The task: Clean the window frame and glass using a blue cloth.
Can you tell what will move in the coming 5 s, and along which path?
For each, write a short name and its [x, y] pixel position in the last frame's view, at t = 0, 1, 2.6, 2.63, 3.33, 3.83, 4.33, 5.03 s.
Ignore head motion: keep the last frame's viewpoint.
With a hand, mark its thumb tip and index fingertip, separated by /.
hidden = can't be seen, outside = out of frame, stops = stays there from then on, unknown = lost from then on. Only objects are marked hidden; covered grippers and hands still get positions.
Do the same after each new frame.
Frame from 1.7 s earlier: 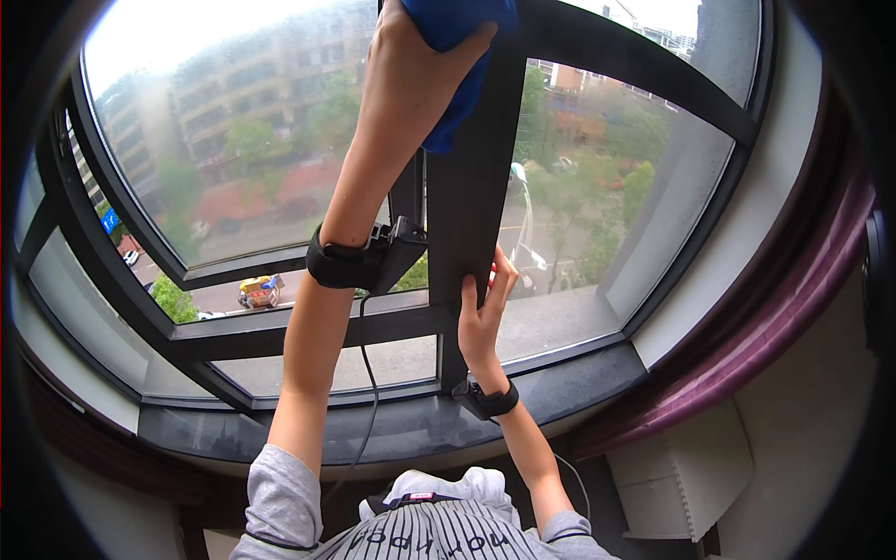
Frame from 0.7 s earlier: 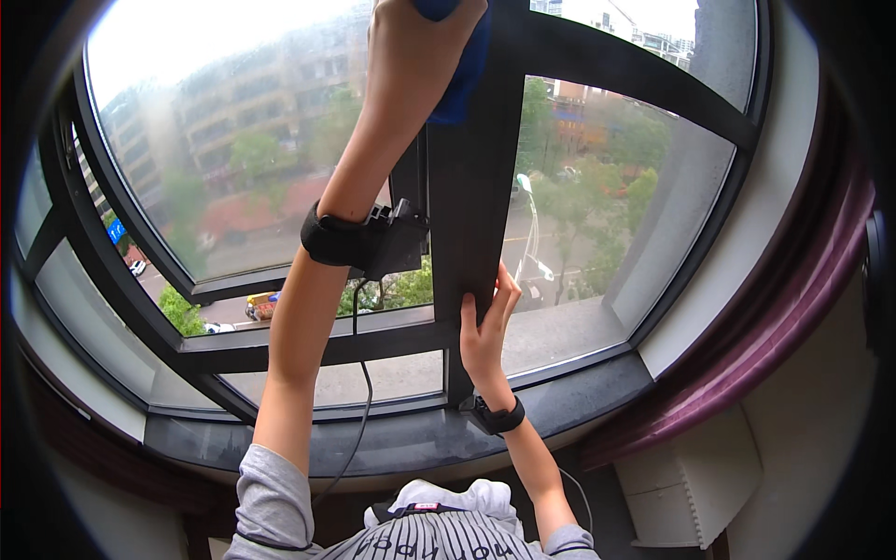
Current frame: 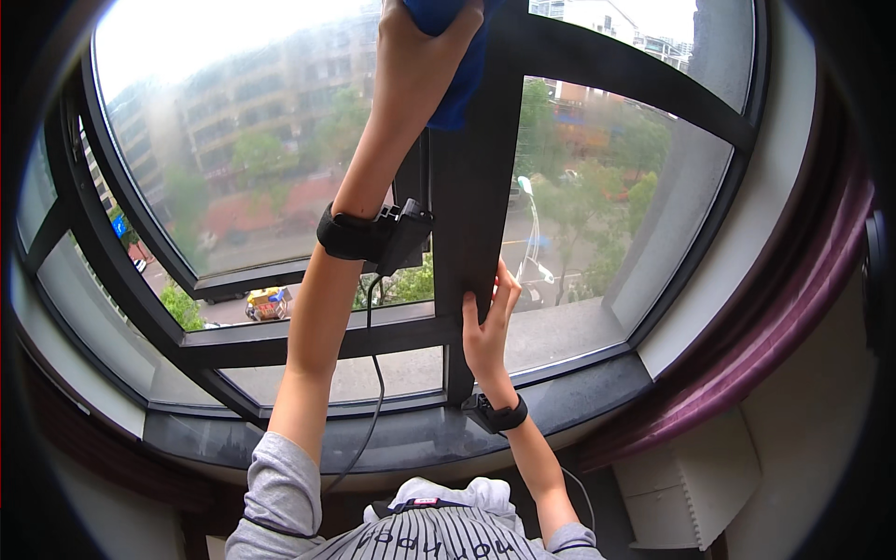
blue cloth: [451, 28] [456, 40] [451, 183] [452, 195] [452, 212] [444, 171] [449, 282] [442, 272]
left hand: [477, 9]/outside [477, 22]/outside [480, 211]/[434, 167] [481, 222]/[434, 180] [482, 230]/[437, 200] [480, 189]/[445, 173] [470, 297]/[442, 277] [470, 285]/[439, 269]
right hand: [469, 294]/[496, 259] [467, 294]/[498, 260] [470, 294]/[500, 262] [470, 293]/[501, 262] [490, 294]/[500, 264] [487, 296]/[502, 266] [494, 296]/[502, 266] [494, 295]/[502, 267]

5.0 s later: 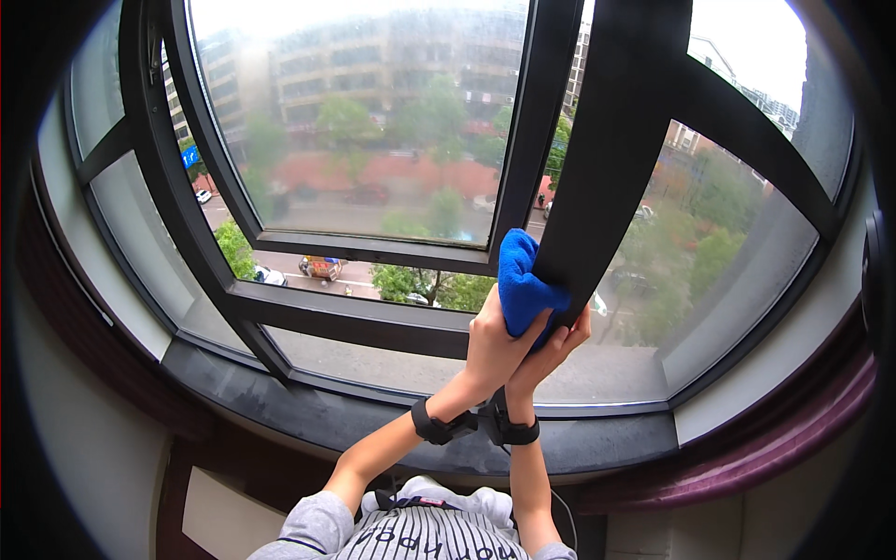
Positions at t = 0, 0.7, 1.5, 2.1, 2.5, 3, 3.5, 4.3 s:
blue cloth: [525, 290] [617, 92] [500, 291] [430, 309] [440, 312] [352, 307] [418, 315] [286, 267]
left hand: [550, 311]/[523, 286] [642, 156]/[558, 91] [522, 323]/[504, 276] [446, 352]/[405, 289] [371, 334]/[343, 293] [215, 288]/[194, 271] [188, 238]/[168, 227] [242, 250]/[199, 224]
right hand: [569, 327]/[582, 299] [572, 328]/[581, 296] [570, 362]/[582, 335] [438, 368]/[459, 329] [483, 318]/[503, 286] [330, 331]/[343, 303] [401, 335]/[411, 305] [286, 267]/[298, 251]

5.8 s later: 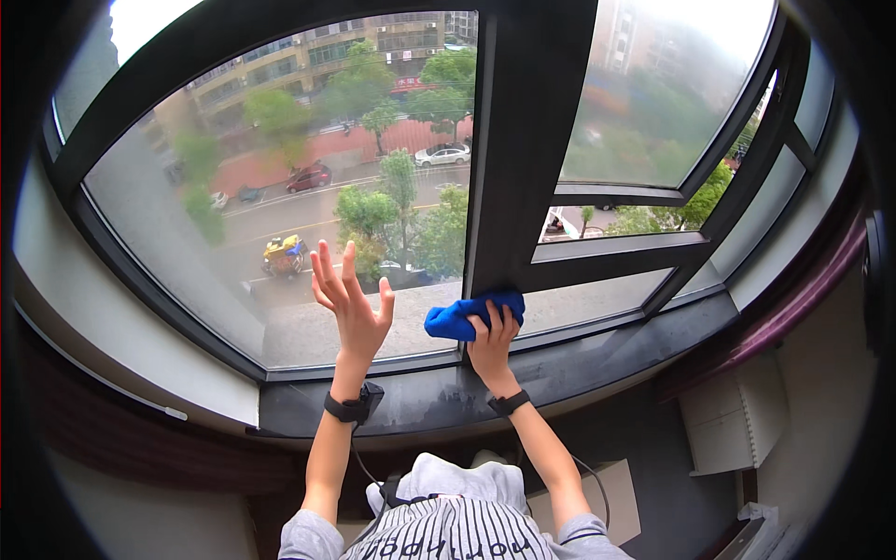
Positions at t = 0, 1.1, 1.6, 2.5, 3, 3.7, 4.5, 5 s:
blue cloth: [475, 316] [475, 343] [517, 112] [500, 116] [446, 92] [337, 97] [280, 165] [247, 132]
right hand: [473, 327]/[471, 314] [461, 349]/[484, 338] [494, 135]/[515, 91] [476, 136]/[467, 112] [429, 108]/[420, 69] [323, 123]/[311, 71] [297, 183]/[267, 131] [260, 157]/[232, 103]

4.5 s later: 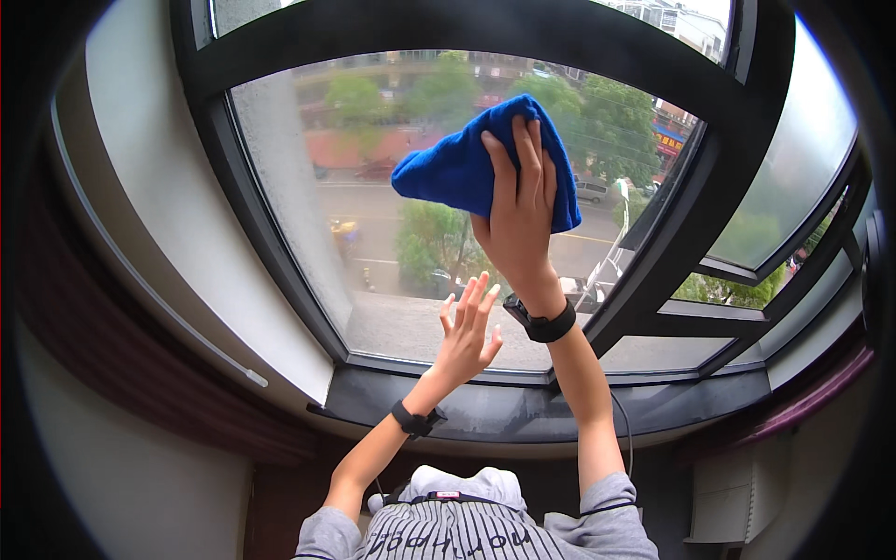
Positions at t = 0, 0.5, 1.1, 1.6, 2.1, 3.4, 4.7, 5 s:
blue cloth: [493, 165] [479, 121] [536, 116] [654, 150] [299, 124] [250, 172] [358, 339] [368, 373]
left hand: [491, 332]/[488, 288] [357, 304]/[335, 266] [378, 307]/[342, 269] [377, 309]/[343, 267] [365, 329]/[342, 286] [332, 361]/[332, 350] [299, 287]/[279, 243] [303, 286]/[279, 241]
right hand: [494, 186]/[502, 130] [473, 149]/[484, 87] [526, 146]/[562, 90] [635, 172]/[677, 134] [298, 150]/[270, 100] [261, 204]/[233, 152] [340, 356]/[330, 332] [363, 382]/[350, 364]

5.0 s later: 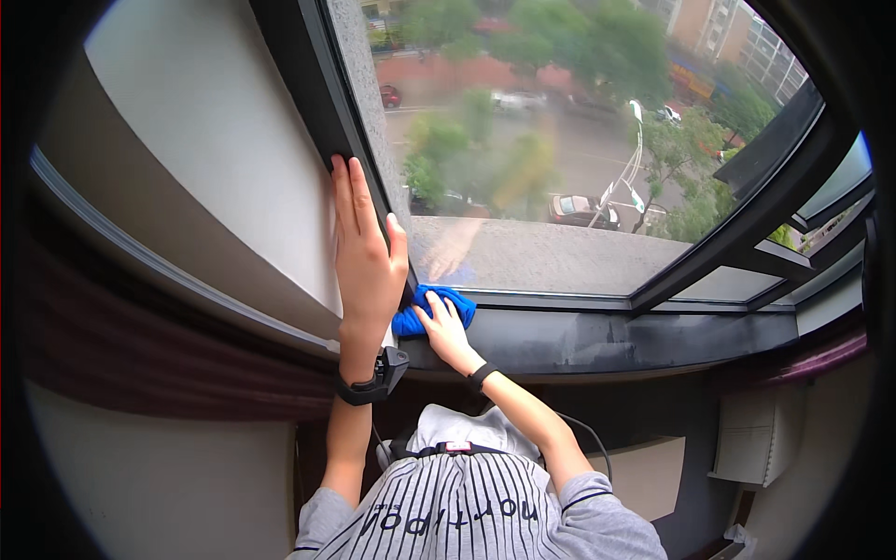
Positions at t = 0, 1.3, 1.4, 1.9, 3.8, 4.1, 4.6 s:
blue cloth: [435, 311] [538, 324] [478, 321] [598, 326] [642, 267] [618, 238] [576, 159]
left hand: [389, 218]/[356, 158] [459, 338]/[447, 306] [457, 339]/[446, 305] unknown
right hand: [430, 322]/[414, 304] [529, 338]/[524, 317] [473, 335]/[462, 317] [587, 335]/[586, 315] [618, 272]/[645, 254] [605, 251]/[632, 228] [560, 187]/[533, 153]

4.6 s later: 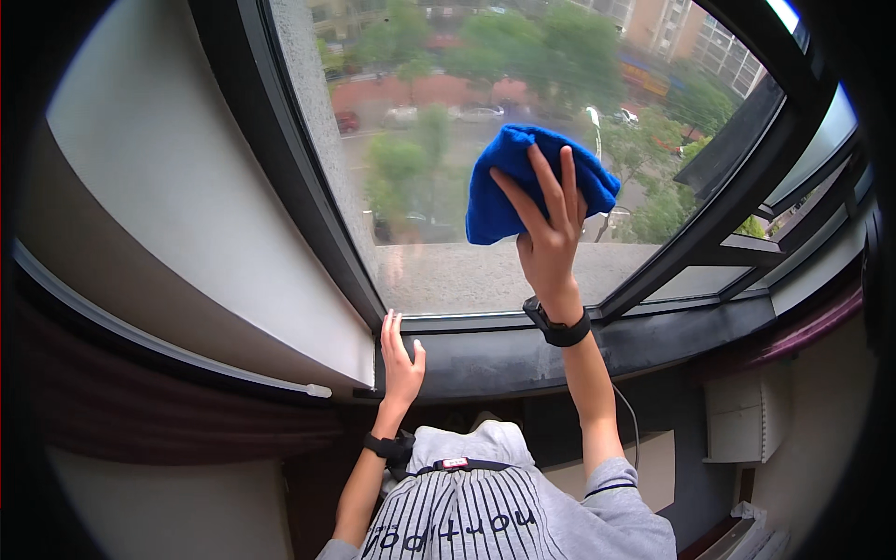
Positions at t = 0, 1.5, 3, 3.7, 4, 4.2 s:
blue cloth: [535, 179] [411, 76] [556, 120] [502, 12] [433, 18] [677, 78]
left hand: [415, 344]/[399, 315] [378, 288]/[343, 262] [453, 274]/[433, 226] [471, 269]/[419, 234] stops
right hand: [520, 208]/[491, 178] [394, 112]/[348, 83] [534, 155]/[497, 119] [467, 51]/outside [428, 68]/[388, 43] [668, 113]/[645, 60]

